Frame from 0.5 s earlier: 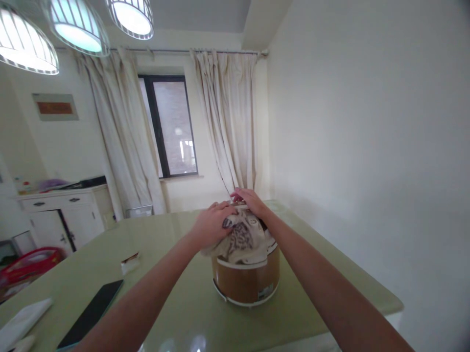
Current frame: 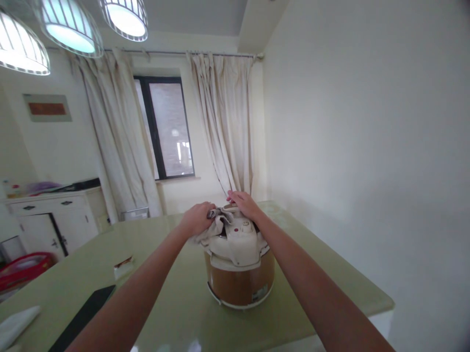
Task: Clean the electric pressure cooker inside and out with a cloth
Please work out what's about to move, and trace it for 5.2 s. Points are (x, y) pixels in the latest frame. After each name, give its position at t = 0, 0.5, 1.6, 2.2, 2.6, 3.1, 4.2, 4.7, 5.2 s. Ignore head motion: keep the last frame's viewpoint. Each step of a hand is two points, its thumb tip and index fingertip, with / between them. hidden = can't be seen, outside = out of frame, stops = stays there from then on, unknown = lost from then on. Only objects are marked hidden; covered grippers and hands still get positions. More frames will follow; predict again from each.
patterned beige cloth: (215, 223) (211, 222) (210, 221) (225, 273) (214, 278) (220, 276) (216, 294) (233, 252) (206, 216)
left hand: (213, 217)/(215, 216) (213, 213)/(211, 215) (211, 212)/(212, 213) (217, 274)/(222, 261) (206, 269)/(213, 264) (206, 272)/(216, 263) (204, 280)/(214, 272) (225, 238)/(232, 224) (218, 208)/(218, 211)

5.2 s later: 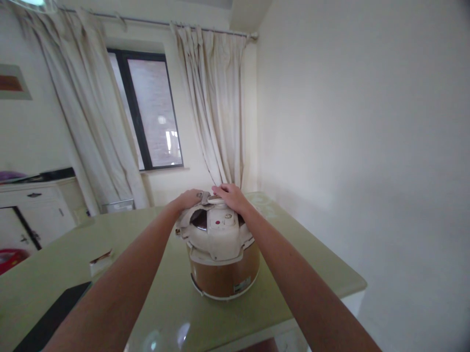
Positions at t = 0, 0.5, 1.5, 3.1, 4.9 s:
patterned beige cloth: (191, 208) (209, 236) (185, 218) hidden (200, 288)
left hand: (204, 199)/(204, 203) (201, 229)/(214, 221) (200, 202)/(196, 209) unknown

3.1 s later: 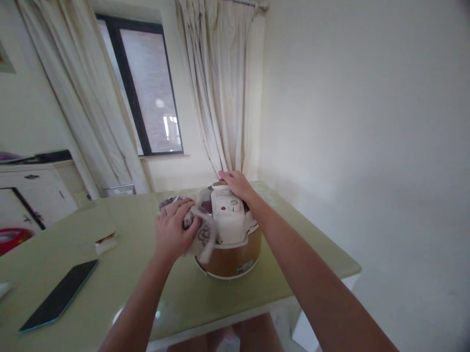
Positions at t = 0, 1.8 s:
right hand: (219, 171)/(220, 183) (214, 181)/(215, 182)

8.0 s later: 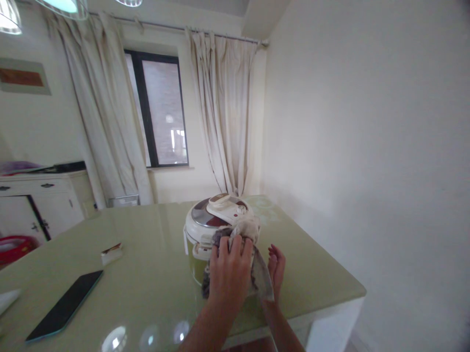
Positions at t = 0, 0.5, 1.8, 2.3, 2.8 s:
patterned beige cloth: (239, 246) (216, 213) (174, 226) (206, 224) (201, 228)
left hand: (243, 253)/(249, 240) (221, 228)/(221, 203) unknown
right hand: (275, 258)/(270, 244) (193, 260)/(221, 204) (161, 239)/(162, 234) (216, 225)/(204, 214) (201, 242)/(199, 222)

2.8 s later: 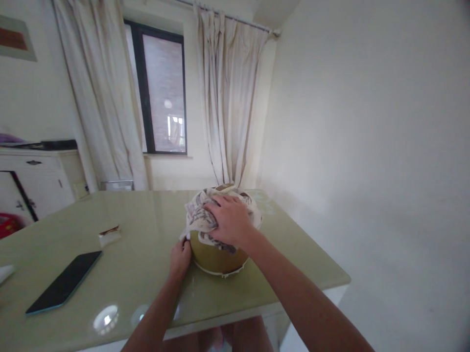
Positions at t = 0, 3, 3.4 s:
patterned beige cloth: (208, 215) (227, 275) (230, 248)
right hand: (208, 227)/(206, 209) (238, 270)/(236, 251) (238, 242)/(233, 224)

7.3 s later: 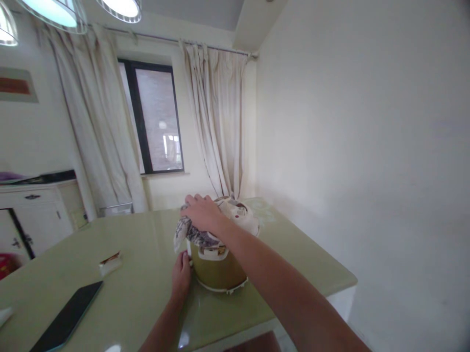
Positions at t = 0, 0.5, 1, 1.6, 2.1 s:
patterned beige cloth: (192, 232) (192, 238) (220, 240) (221, 233) (234, 209)
left hand: (189, 252)/(192, 254) (189, 251)/(193, 253) (188, 253)/(193, 254) (201, 201)/(207, 200) (212, 201)/(214, 208)
right hand: (190, 214)/(183, 216) (179, 221)/(186, 219) (207, 242)/(210, 231) (211, 229)/(210, 219) (235, 195)/(234, 192)

